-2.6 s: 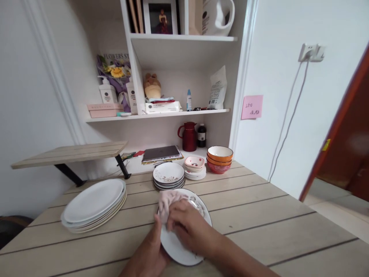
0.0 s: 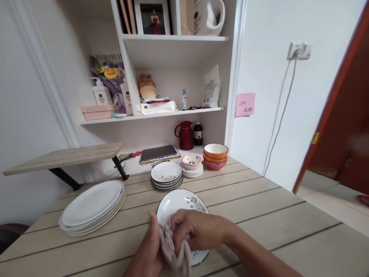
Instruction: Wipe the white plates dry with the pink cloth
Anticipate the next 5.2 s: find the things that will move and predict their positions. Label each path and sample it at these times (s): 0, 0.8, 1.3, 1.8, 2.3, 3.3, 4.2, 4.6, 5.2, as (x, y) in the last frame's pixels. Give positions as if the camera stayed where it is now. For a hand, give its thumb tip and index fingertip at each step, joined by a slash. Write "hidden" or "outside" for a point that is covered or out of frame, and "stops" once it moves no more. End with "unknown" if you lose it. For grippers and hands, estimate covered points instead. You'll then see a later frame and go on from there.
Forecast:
white floral plate with dark rim: (183, 227) (182, 227) (182, 222) (181, 219) (186, 226) (186, 229) (187, 227) (186, 227) (185, 219)
pink cloth: (174, 248) (167, 222) (193, 198) (179, 244) (183, 205) (176, 201) (179, 199) (169, 219) (177, 252)
left hand: (159, 210)/(182, 208) (158, 209)/(176, 203) (168, 210)/(169, 204) (164, 210)/(178, 206) (171, 210)/(172, 204) (164, 208)/(174, 206) (166, 209)/(174, 205) (159, 208)/(175, 204) (163, 209)/(180, 210)
right hand: (187, 248)/(177, 257) (176, 233)/(167, 232) (203, 204)/(194, 200) (193, 248)/(181, 251) (191, 208)/(184, 202) (181, 215)/(177, 208) (184, 212)/(180, 204) (177, 232)/(168, 227) (190, 260)/(183, 254)

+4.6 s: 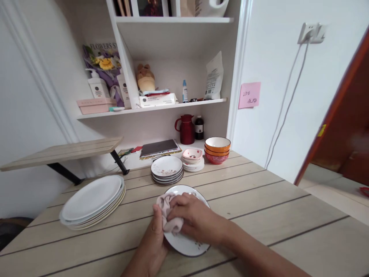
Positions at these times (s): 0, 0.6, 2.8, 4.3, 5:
white floral plate with dark rim: (186, 221) (185, 213) (183, 217) stops
pink cloth: (169, 213) (177, 246) (173, 213) (186, 208) (181, 200)
left hand: (158, 203)/(175, 198) (163, 204)/(180, 204) (171, 206)/(174, 197) (170, 205)/(173, 198) (168, 205)/(170, 199)
right hand: (177, 227)/(168, 222) (191, 254)/(183, 248) (177, 225)/(178, 225) (196, 199)/(193, 191) (191, 209)/(181, 199)

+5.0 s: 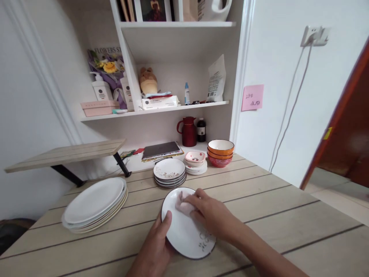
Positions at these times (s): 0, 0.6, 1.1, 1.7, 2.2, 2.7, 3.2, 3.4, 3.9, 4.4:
white floral plate with dark rim: (189, 223) (196, 232) (188, 224) (189, 225) (192, 230) (190, 227) (192, 227) (191, 227) (190, 229) (193, 229)
pink cloth: (185, 205) (165, 213) (198, 222) (196, 204) (178, 195) (173, 231) (187, 193) (170, 202) (204, 225) (175, 208)
left hand: (172, 209)/(173, 203) (177, 216)/(178, 207) (171, 209)/(171, 203) (166, 207)/(175, 204) (167, 208)/(177, 204) (162, 208)/(181, 206) (167, 207)/(177, 203) (162, 208)/(177, 203) (175, 210)/(174, 203) (167, 211)/(177, 203)
right hand: (195, 214)/(185, 203) (178, 218)/(162, 215) (208, 226)/(199, 225) (208, 208)/(198, 203) (187, 202)/(178, 197) (186, 232)/(171, 231) (196, 200)/(190, 191) (179, 214)/(167, 202) (216, 227)/(205, 228) (184, 216)/(172, 213)

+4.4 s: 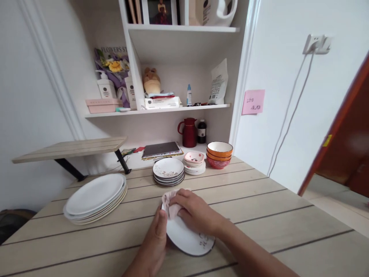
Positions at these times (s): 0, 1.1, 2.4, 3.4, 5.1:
white floral plate with dark rim: (188, 225) (190, 224) hidden (190, 227) (178, 218)
pink cloth: (171, 205) (173, 199) (172, 211) (182, 194) hidden
right hand: (180, 212)/(168, 209) (182, 202)/(174, 199) (182, 216)/(171, 215) (192, 198)/(183, 197) unknown

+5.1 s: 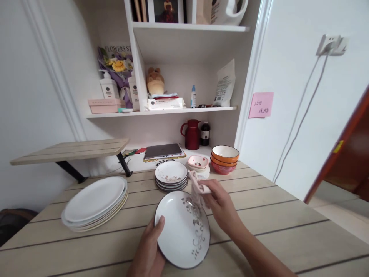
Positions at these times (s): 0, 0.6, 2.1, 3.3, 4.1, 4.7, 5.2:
white floral plate with dark rim: (182, 229) (180, 229) (182, 230) (185, 236) (186, 232) (186, 236) (186, 232)
pink cloth: hidden (180, 228) (168, 232) (169, 243) (178, 204) (173, 258) (194, 215)
left hand: (165, 215)/(168, 208) (167, 214)/(173, 207) (158, 210)/(175, 207) (158, 211)/(178, 209) (165, 211)/(171, 206) (157, 210)/(177, 210) (171, 213)/(169, 207)

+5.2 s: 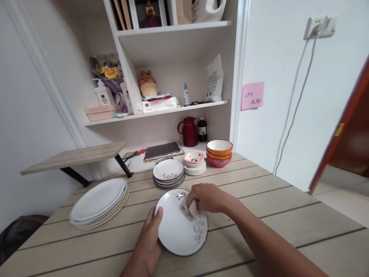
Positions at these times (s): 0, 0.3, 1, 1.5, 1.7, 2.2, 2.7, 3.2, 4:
pink cloth: (189, 207) (178, 198) (193, 246) (179, 199) (171, 198) (171, 243) (188, 202) (169, 231) (183, 198)
left hand: (166, 207)/(166, 202) (162, 205)/(168, 200) (163, 207)/(167, 200) (167, 207)/(167, 202) (161, 205)/(170, 201) (153, 204)/(172, 201) (168, 208)/(170, 204) (157, 204)/(174, 201) (162, 209)/(162, 200)
right hand: (201, 205)/(190, 210) (184, 200)/(178, 199) (203, 245)/(190, 249) (186, 200)/(181, 198) (178, 205)/(173, 201) (182, 254)/(173, 255) (193, 204)/(188, 201) (178, 234)/(169, 234) (189, 209)/(181, 202)

